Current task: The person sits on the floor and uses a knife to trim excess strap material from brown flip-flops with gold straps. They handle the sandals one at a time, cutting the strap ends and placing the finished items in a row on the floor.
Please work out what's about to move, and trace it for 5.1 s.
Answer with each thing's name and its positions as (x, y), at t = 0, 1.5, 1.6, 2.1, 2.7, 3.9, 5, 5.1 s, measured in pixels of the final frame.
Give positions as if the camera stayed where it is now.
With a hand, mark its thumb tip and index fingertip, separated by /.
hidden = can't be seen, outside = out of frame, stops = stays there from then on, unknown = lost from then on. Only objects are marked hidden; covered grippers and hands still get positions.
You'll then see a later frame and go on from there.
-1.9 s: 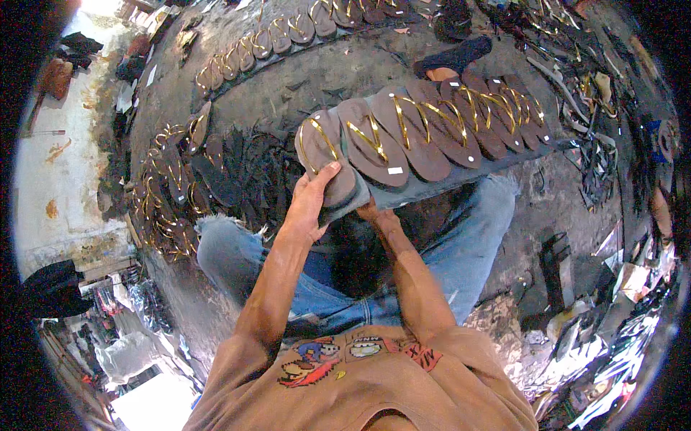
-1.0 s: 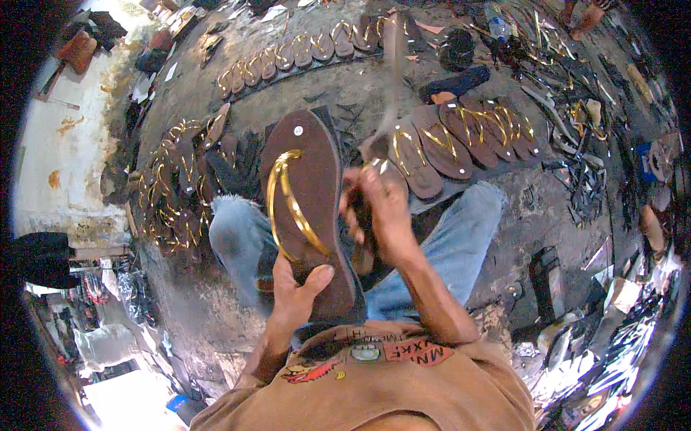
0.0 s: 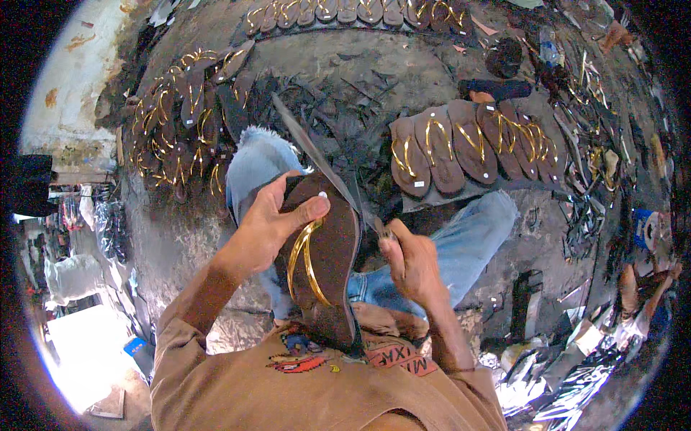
long knife: (337, 181) (360, 179) (341, 170) (329, 183) (371, 99) (290, 159) (400, 173) (395, 167)
brown flip-flop with gold straps and round sticker: (322, 256) (322, 189) (317, 190) (309, 194) (332, 232) (311, 242) (334, 174) (336, 177)
left hand: (325, 200)/(323, 188) (356, 242)/(352, 217) (348, 252)/(342, 221) (322, 238)/(323, 216) (311, 165)/(320, 152) (309, 191)/(313, 181) (361, 182)/(361, 164) (361, 193)/(361, 173)
right hand: (381, 244)/(388, 240) (397, 239)/(406, 238) (381, 231)/(387, 227) (367, 235)/(372, 236) (359, 196)/(367, 179) (356, 192)/(368, 168) (425, 256)/(436, 254) (422, 256)/(437, 251)

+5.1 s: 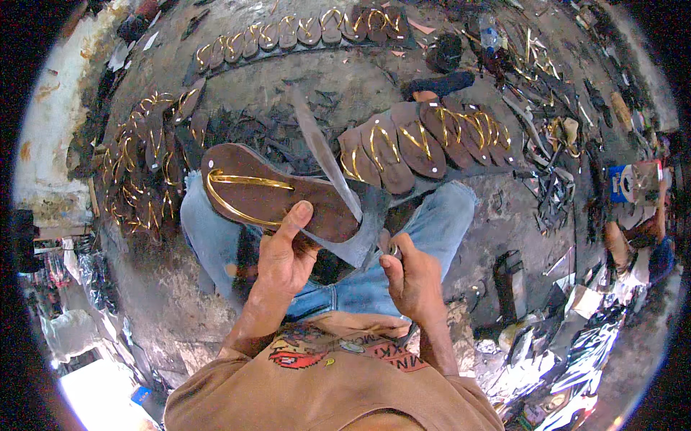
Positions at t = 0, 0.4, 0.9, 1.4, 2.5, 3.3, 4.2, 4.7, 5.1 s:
long knife: (337, 178) (315, 217) (285, 254) (362, 164) (368, 218) hidden (409, 71) (367, 247) (303, 230)
brown flip-flop with gold straps and round sticker: (281, 197) (282, 220) (266, 232) (310, 208) hidden hidden hidden hidden hidden
brown flip-flop with gold straps and rectangular sticker: (357, 159) (357, 159) (357, 159) (357, 159) (337, 128) (337, 130) (302, 176) (252, 276) (247, 280)
rubber sheet with a row of attached flip-flops: (429, 145) (429, 145) (429, 145) (429, 145) (412, 142) (410, 142) (423, 143) stops
left hand: (304, 207)/(304, 189) (308, 249)/(305, 226) (293, 273)/(290, 254) (308, 250)/(308, 233) (336, 139)/(337, 155) (339, 155)/(333, 165) (299, 250)/(290, 225) (240, 195)/(258, 198) (249, 213)/(262, 214)
right hand: (378, 257)/(393, 249) (371, 290)/(374, 276) (349, 292)/(353, 280) (335, 252)/(342, 252) (367, 255)/(368, 260) (340, 193)/(339, 178) (341, 122)/(329, 127) (365, 256)/(364, 244) (355, 272)/(361, 266)

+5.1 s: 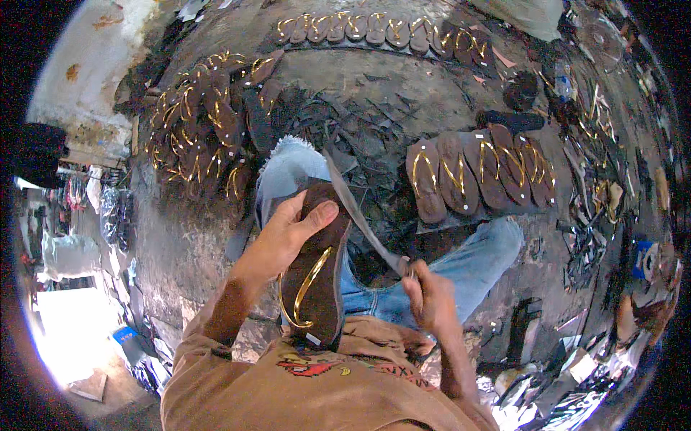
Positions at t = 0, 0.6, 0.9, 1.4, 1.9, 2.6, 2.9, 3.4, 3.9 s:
long knife: (365, 228) (430, 241) (466, 248) (402, 212) (424, 213) (318, 121) (436, 118) (381, 287) (322, 194)
brown flip-flop with gold straps and rectangular sticker: (316, 267) (342, 228) (365, 138) (368, 191) (357, 209) (327, 190) (372, 230) (337, 281) (339, 262)
left hand: (334, 200)/(340, 203) (331, 188)/(331, 168) (369, 145)/(369, 130) (380, 212)/(380, 191) (356, 240)/(359, 217) (326, 225)/(339, 229) (359, 237)/(355, 218) (331, 222)/(338, 219) (354, 234)/(350, 226)
right hand: (405, 282)/(410, 278) (412, 171)/(403, 163) (475, 247)/(460, 237) (434, 279)/(441, 276) (418, 231)/(411, 243) (373, 168)/(382, 178) (398, 174)/(392, 175) (415, 332)/(413, 328) (385, 227)/(385, 221)

